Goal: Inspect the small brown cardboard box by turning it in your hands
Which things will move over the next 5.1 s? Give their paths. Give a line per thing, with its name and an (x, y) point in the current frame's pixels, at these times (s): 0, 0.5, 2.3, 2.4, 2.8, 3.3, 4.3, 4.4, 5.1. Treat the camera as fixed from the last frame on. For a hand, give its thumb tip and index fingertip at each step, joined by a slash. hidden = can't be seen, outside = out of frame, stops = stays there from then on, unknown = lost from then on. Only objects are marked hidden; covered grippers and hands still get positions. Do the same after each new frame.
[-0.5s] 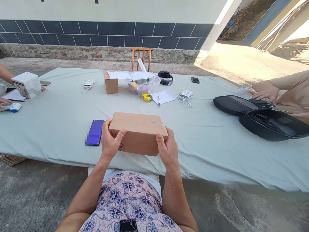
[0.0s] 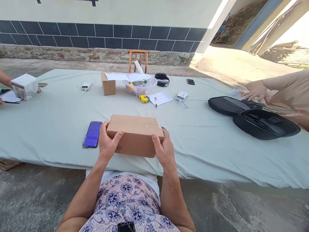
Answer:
small brown cardboard box with scribbles: (135, 135) (135, 137) (142, 131) (141, 132) (127, 125) (135, 129) (136, 130) (136, 130) (130, 130)
right hand: (153, 131)/(155, 129) (154, 132)/(155, 128) (161, 128)/(160, 124) (155, 130)/(161, 123) (147, 139)/(151, 122) (156, 131)/(156, 126) (161, 131)/(159, 123) (161, 131)/(159, 124) (147, 146)/(152, 123)

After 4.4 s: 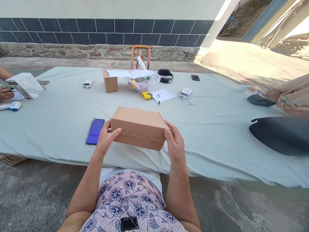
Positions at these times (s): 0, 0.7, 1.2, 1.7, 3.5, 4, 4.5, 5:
small brown cardboard box with scribbles: (139, 128) (133, 128) (135, 126) (138, 122) (137, 124) (138, 130) (140, 132) (129, 120)
left hand: (119, 127)/(117, 119) (113, 120)/(114, 121) (118, 123)/(115, 122) (132, 130)/(115, 122) (116, 126)/(118, 126) (123, 128)/(126, 129) (128, 133)/(129, 123) (117, 122)/(122, 122)
right hand: (165, 128)/(162, 121) (151, 144)/(156, 120) (149, 133)/(157, 121) (139, 126)/(159, 119) (158, 131)/(156, 118) (160, 126)/(160, 116) (160, 124)/(157, 116) (145, 132)/(144, 121)

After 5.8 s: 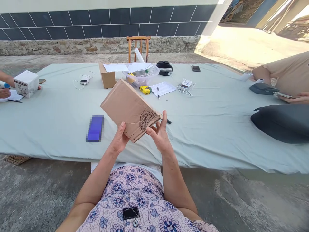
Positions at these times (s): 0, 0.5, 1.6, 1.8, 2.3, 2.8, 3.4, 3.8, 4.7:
small brown cardboard box with scribbles: (130, 110) (136, 116) (134, 127) (132, 128) (138, 122) (139, 120) (139, 123) (141, 128) (146, 128)
left hand: (124, 120)/(131, 117) (110, 116)/(100, 114) (116, 120)/(114, 117) (116, 120)/(113, 117) (116, 119)/(113, 117) (125, 125)/(122, 113) (142, 148)/(136, 122) (140, 150)/(139, 127) (134, 137)/(133, 115)
right hand: (147, 126)/(165, 110) (152, 126)/(168, 109) (152, 125)/(156, 112) (150, 131)/(154, 113) (160, 136)/(160, 112) (149, 133)/(150, 116) (153, 141)/(149, 122) (164, 126)/(159, 108) (163, 120)/(158, 113)

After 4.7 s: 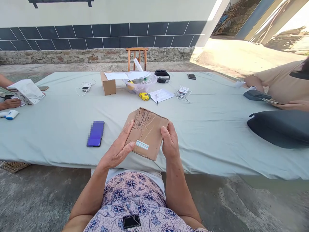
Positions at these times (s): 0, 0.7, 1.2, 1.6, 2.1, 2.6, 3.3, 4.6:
left hand: (134, 142)/(134, 121) (132, 132)/(129, 134) (128, 129)/(129, 134) (128, 130)/(129, 134) (128, 130)/(129, 132) (133, 133)/(131, 130) (139, 140)/(135, 131) (135, 139)/(132, 130)
right hand: (162, 126)/(158, 119) (155, 129)/(153, 117) (155, 130)/(153, 118) (156, 130)/(154, 118) (155, 130)/(154, 119) (147, 132)/(161, 117) stops

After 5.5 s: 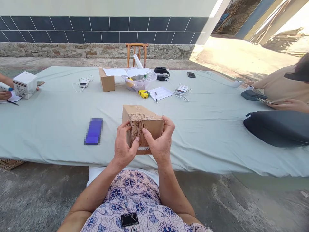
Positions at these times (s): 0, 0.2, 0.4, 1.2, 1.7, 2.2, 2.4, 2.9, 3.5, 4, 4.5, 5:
small brown cardboard box with scribbles: (142, 129) (141, 129) (139, 130) (138, 131) (137, 130) (140, 126) (137, 124) stops
black marker pen: hidden hidden hidden hidden hidden hidden (157, 129) (161, 131) (171, 135) (148, 133) (138, 129) (176, 119)
left hand: (136, 137)/(133, 128) (132, 134)/(130, 127) (125, 128)/(126, 125) (123, 125)/(125, 127) (124, 124)/(125, 128) (123, 124)/(125, 124) (125, 126)/(129, 126) (126, 128)/(128, 126) stops
right hand: (143, 129)/(161, 117) (144, 129)/(157, 116) (146, 129)/(152, 115) (145, 129)/(150, 121) (146, 128)/(149, 121) (154, 120)/(154, 115) (161, 116)/(156, 114) (154, 127)/(152, 127) (161, 136)/(161, 128) (142, 133)/(140, 129) (135, 131)/(131, 127) (170, 120)/(170, 116)

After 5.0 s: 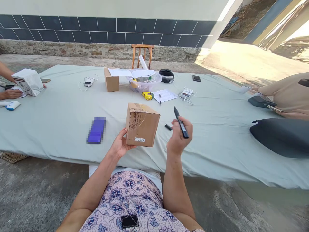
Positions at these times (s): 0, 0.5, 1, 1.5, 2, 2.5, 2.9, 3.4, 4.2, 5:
small brown cardboard box with scribbles: (142, 124) (143, 123) (140, 120) (137, 115) stops
black marker pen: (181, 122) (168, 125) (157, 127) stops
smartphone with purple screen: (97, 130) (97, 130) (97, 130) (97, 130) (97, 130) (97, 129) (104, 133) (106, 135) (110, 133) (133, 133)
left hand: (129, 129)/(131, 128) (128, 128)/(131, 127) (128, 126)/(127, 125) (127, 128)/(126, 123) (116, 125)/(118, 122) (95, 126)/(92, 128) (97, 126)/(98, 131) (99, 128)/(101, 131) (106, 124)/(104, 127) (123, 126)/(122, 128)
right hand: (175, 123)/(175, 118) (152, 131)/(152, 127) (148, 128)/(149, 117) (142, 130)/(143, 124) (143, 131)/(145, 124) (155, 129)/(156, 123) (157, 128)/(158, 123) (158, 128)/(159, 123) (154, 130)/(151, 128) (130, 153)/(133, 145)

